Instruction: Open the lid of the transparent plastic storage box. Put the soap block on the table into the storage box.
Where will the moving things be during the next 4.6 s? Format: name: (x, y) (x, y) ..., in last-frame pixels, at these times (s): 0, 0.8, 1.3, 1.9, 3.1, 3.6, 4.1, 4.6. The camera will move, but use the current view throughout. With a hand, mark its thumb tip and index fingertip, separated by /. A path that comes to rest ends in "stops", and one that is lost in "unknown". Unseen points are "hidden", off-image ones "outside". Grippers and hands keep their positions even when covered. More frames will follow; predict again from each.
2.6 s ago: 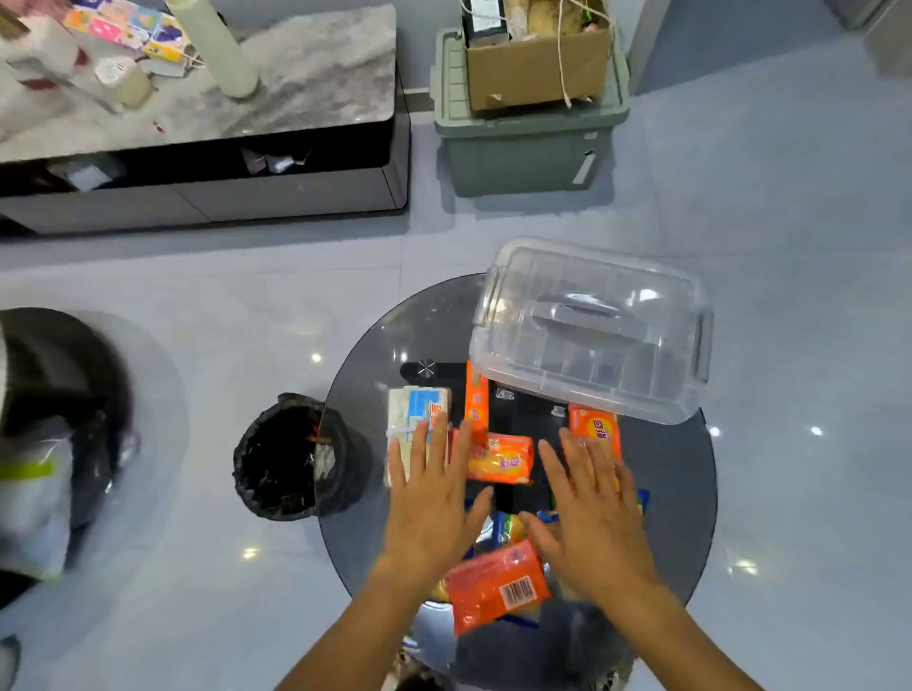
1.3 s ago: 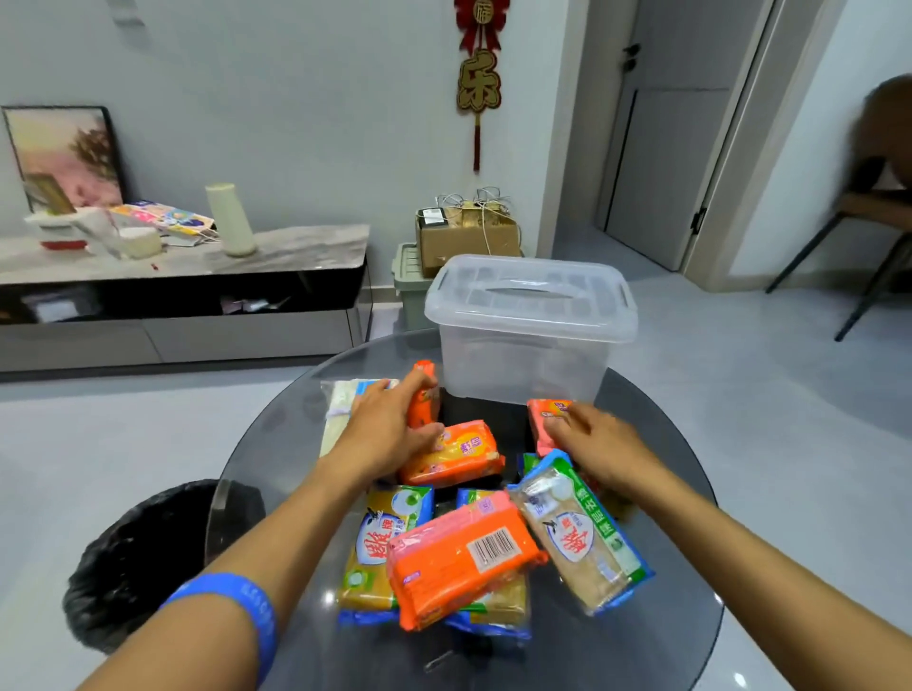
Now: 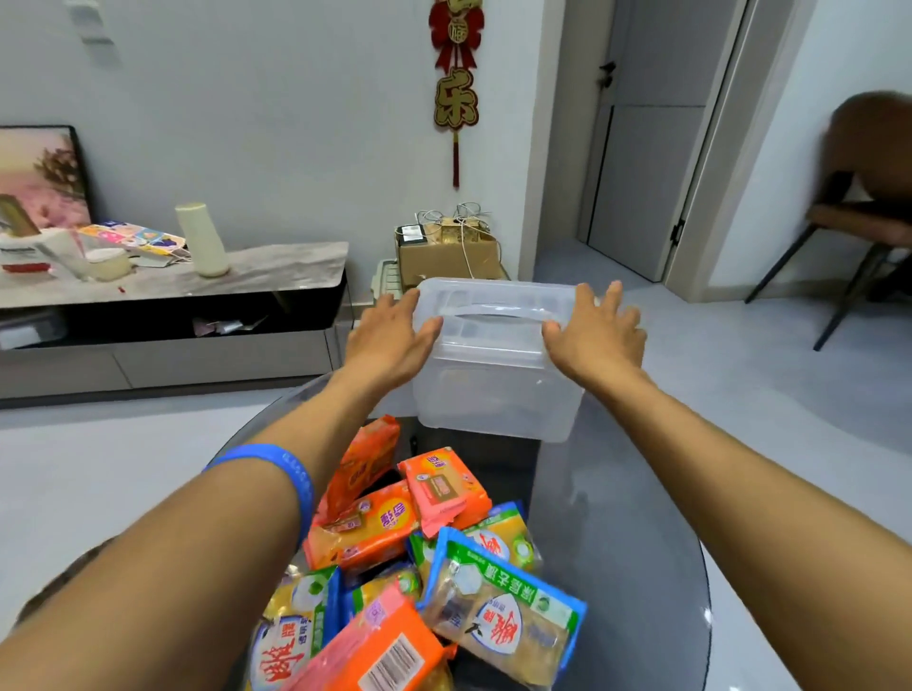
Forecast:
transparent plastic storage box: (499, 373) (486, 378) (481, 381) (483, 371) (400, 279) (524, 352) (532, 373) (531, 375)
transparent box lid with handle: (499, 316) (486, 326) (481, 321) (550, 266) (510, 411) (524, 444) stops
left hand: (436, 317)/(414, 293) (378, 312)/(383, 316) (426, 354)/(424, 321) (476, 398)/(464, 361) (388, 297)/(371, 293) (507, 367)/(497, 360) (517, 380)/(508, 373) (468, 397)/(459, 337)
right hand: (553, 325)/(583, 302) (581, 364)/(581, 357) (483, 370)/(494, 348) (552, 315)/(572, 302) (516, 468)/(523, 447) (666, 348)/(659, 347) (612, 355)/(613, 334) (603, 359)/(625, 331)

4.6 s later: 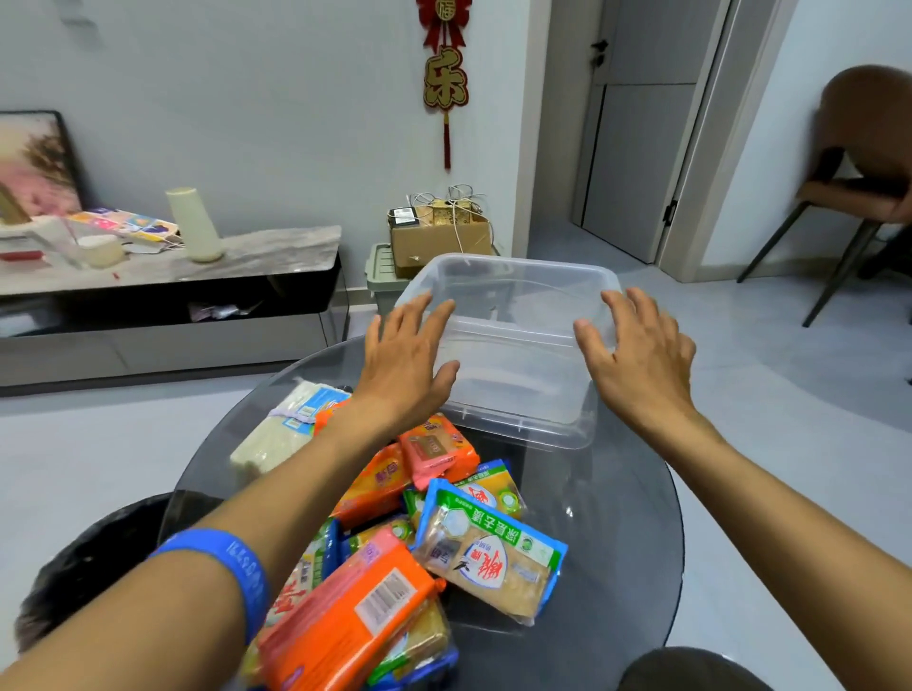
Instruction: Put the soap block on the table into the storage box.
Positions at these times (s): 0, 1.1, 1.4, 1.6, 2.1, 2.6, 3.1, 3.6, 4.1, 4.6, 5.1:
orange soap pack with barcode: (349, 615) (370, 503) (429, 309) (492, 254) (506, 352) (517, 374) stops
tan soap in blue-green wrapper: (487, 550) (487, 496) (553, 307) (572, 247) (570, 364) (566, 380) stops
orange soap pack: (332, 416) (332, 416) (332, 416) (332, 416) (332, 416) (332, 416) (332, 416) (332, 416) (357, 419) (341, 322) (472, 257)
pink-orange soap pack: (437, 447) (437, 447) (437, 447) (437, 447) (437, 447) (437, 447) (437, 447) (437, 447) (405, 439) (454, 336) (544, 271)
left hand: (454, 363)/(445, 306) (413, 498)/(387, 459) (463, 293)/(425, 271) (528, 236)/(480, 198) (527, 342)/(512, 342) (506, 369)/(503, 361) (506, 377)/(511, 375) (426, 322)/(434, 318) (357, 435)/(353, 404) (339, 331)/(346, 332) (480, 269)/(469, 255)
right hand: (582, 322)/(604, 296) (462, 525)/(492, 457) (517, 297)/(556, 253) (542, 228)/(579, 188) (532, 339)/(560, 338) (558, 344)/(557, 348) (557, 358)/(563, 357) (525, 283)/(504, 276) (411, 463)/(429, 420) (457, 340)/(459, 340) (537, 284)/(545, 276)

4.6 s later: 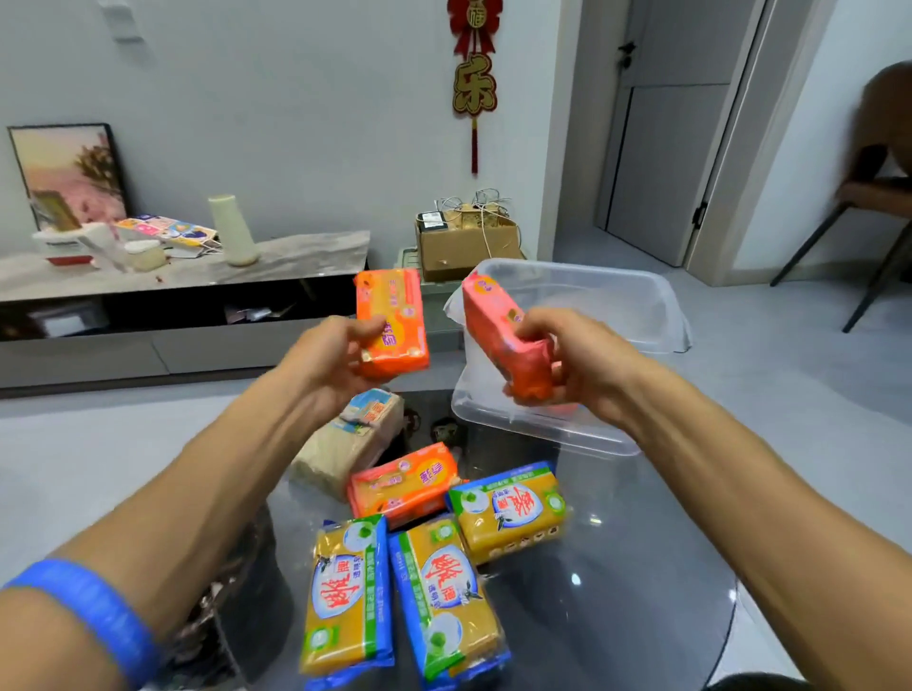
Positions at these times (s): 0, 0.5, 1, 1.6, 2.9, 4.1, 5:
orange soap pack: (392, 322) (516, 260) (506, 359) (493, 386) stops
pink-orange soap pack: (506, 336) (589, 273) (569, 352) (531, 315) (497, 360) stops
orange soap pack with yellow label: (405, 482) (405, 482) (405, 482) (405, 482) (431, 469) (552, 318) (549, 364)
yellow soap in blue-green wrapper: (507, 511) (507, 511) (507, 511) (507, 511) (502, 517) (604, 331) (605, 374)
left hand: (389, 331)/(393, 332) (523, 271)/(511, 257) (512, 338)/(507, 343) (481, 283)/(478, 268) (445, 499)/(420, 455) (577, 320)/(538, 319) (543, 338)/(546, 332)
right hand: (510, 340)/(509, 341) (583, 285)/(590, 278) (545, 340)/(563, 338) (505, 318)/(530, 322) (520, 550)/(504, 489) (646, 331)/(567, 319) (588, 358)/(575, 344)

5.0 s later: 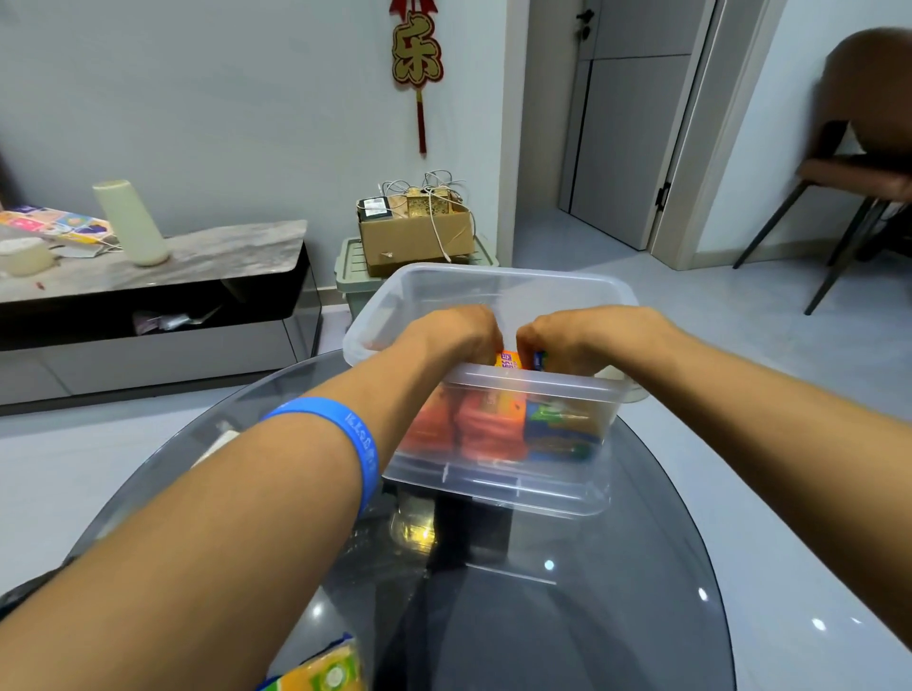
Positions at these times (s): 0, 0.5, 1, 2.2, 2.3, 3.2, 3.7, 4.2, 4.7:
orange soap pack with yellow label: (493, 396) (486, 419) stops
yellow soap in blue-green wrapper: outside outside outside (435, 281) (436, 295) (420, 358) stops
yellow soap in blue-green wrapper: (316, 671) (316, 671) outside (539, 286) (535, 301) (486, 370) stops
white soap multipack: (217, 449) (217, 449) (217, 449) (217, 449) (217, 449) (217, 449) (229, 503) (170, 341) (589, 309)
left hand: (485, 361)/(491, 351) (421, 330)/(427, 312) outside/(172, 685) (481, 279)/(424, 245) (479, 291)/(430, 261) (331, 339)/(328, 303) (260, 530)/(204, 452) (207, 334)/(260, 309) (521, 292)/(506, 347)
right hand: (541, 386)/(527, 367) (509, 343)/(495, 317) outside/(345, 664) (475, 273)/(550, 242) (475, 294)/(547, 267) (455, 347)/(476, 301) (296, 533)/(305, 464) (237, 363)/(301, 320) (528, 268)/(597, 222)

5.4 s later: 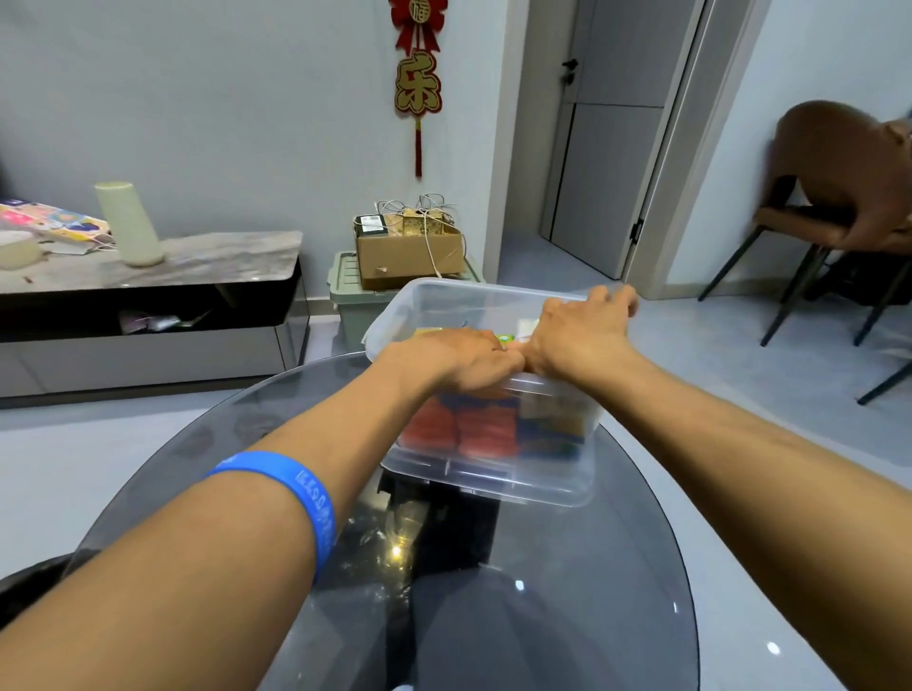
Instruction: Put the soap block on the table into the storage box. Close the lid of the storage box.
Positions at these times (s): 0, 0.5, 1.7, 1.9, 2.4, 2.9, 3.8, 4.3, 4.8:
transparent plastic storage box: (492, 392) (508, 389) (298, 674) (302, 617) (339, 536) (348, 537) (357, 540) (368, 517) (367, 509)
transparent box lid with handle: (489, 467) (489, 467) hidden hidden (540, 431) (553, 397) (365, 411) (389, 393) (386, 392)
white soap multipack: (553, 363) (409, 575) stops
left hand: (515, 358)/(493, 376) (436, 339)/(407, 319) (134, 574)/(119, 561) (155, 551)/(132, 538) (144, 503)/(138, 438) (140, 511)/(170, 434) (213, 428)/(232, 424) (233, 414)/(235, 410) (228, 409)/(246, 432)
right hand: (518, 343)/(563, 319) (599, 357)/(605, 344) (507, 494)/(498, 475) (493, 467)/(484, 461) (528, 499)/(532, 471) (568, 445)/(576, 436) (466, 462)/(445, 434) (504, 392)/(517, 393) (509, 384)/(521, 402)

